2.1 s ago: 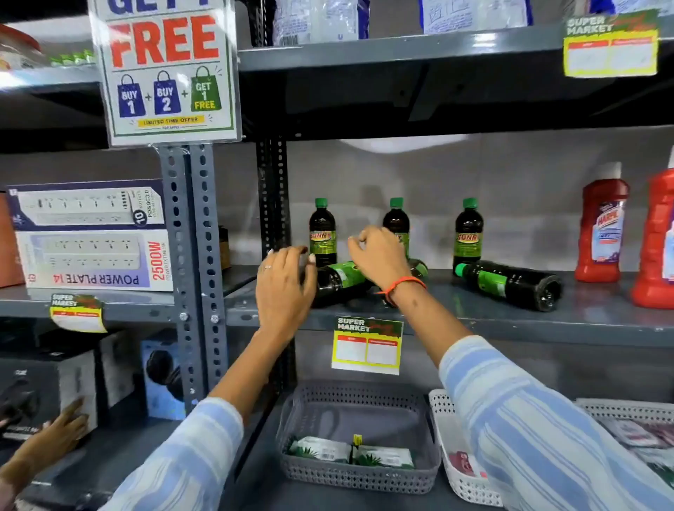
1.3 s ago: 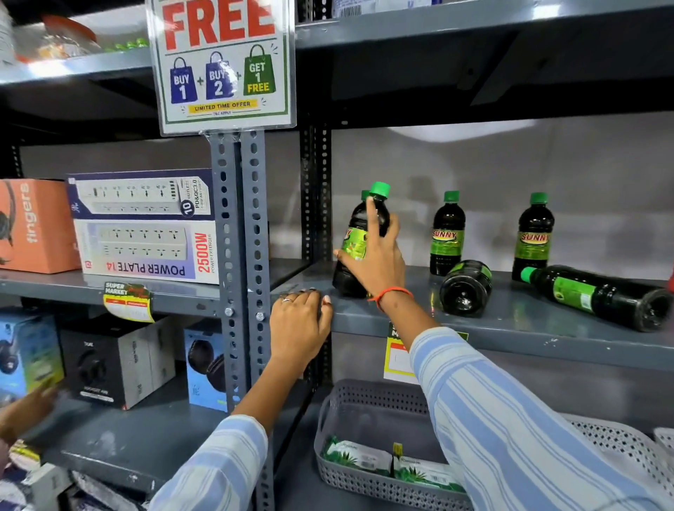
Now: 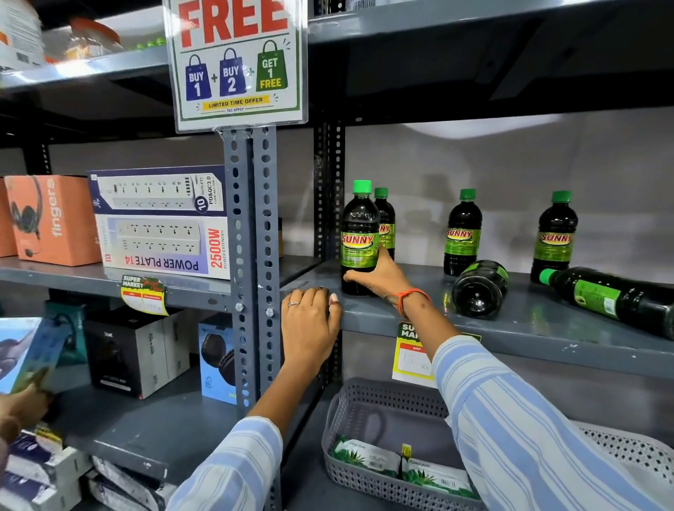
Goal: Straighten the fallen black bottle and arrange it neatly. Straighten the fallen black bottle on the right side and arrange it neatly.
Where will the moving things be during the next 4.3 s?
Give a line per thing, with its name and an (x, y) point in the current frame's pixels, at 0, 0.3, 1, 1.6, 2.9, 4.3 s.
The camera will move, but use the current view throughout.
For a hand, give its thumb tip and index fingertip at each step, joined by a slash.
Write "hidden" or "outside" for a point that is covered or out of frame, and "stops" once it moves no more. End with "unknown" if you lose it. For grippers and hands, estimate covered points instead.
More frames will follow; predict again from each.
black Sunny bottle with green cap: (360, 238) (353, 241) (348, 244) stops
black Sunny bottle with green cap: (480, 289) (480, 289) (474, 291) (472, 250) (470, 245) (466, 251)
left hand: (330, 296)/(324, 306) (330, 295)/(323, 305) (425, 299)/(406, 277) (464, 309)/(429, 325) (455, 309)/(427, 315) (571, 321)/(534, 308)
right hand: (340, 278)/(362, 254) (337, 284)/(345, 268) (452, 250)/(480, 256) (454, 263)/(484, 251) (443, 289)/(465, 269) (593, 290)/(624, 269)

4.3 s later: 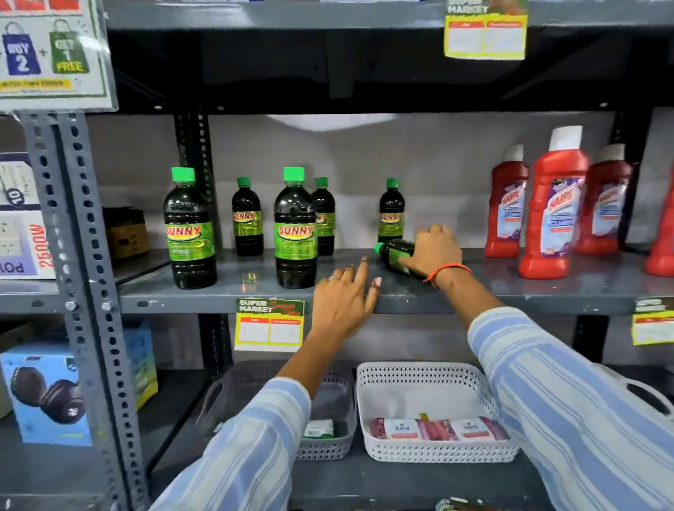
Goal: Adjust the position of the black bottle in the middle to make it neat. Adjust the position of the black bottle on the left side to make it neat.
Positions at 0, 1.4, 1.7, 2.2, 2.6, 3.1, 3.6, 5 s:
black Sunny bottle with green cap: (296, 231) (296, 231) (296, 231) (296, 231) (296, 231) (296, 231) (296, 231) (317, 230)
black Sunny bottle with green cap: (413, 259) (400, 229) (399, 228) (400, 231) (402, 232) (419, 231) (419, 231) (413, 231)
left hand: (372, 281)/(357, 275) (370, 279)/(355, 297) (371, 279)/(356, 298) (371, 281)/(356, 299) (395, 273)/(362, 273) (422, 270)/(410, 273) (420, 268)/(410, 273) (313, 273)/(304, 261)
right hand: (396, 256)/(418, 238) (374, 261)/(420, 237) (380, 264)/(411, 241) (381, 267)/(404, 245) (415, 233)/(406, 246) (433, 243)/(423, 252) (428, 250)/(425, 246) (320, 253)/(328, 255)

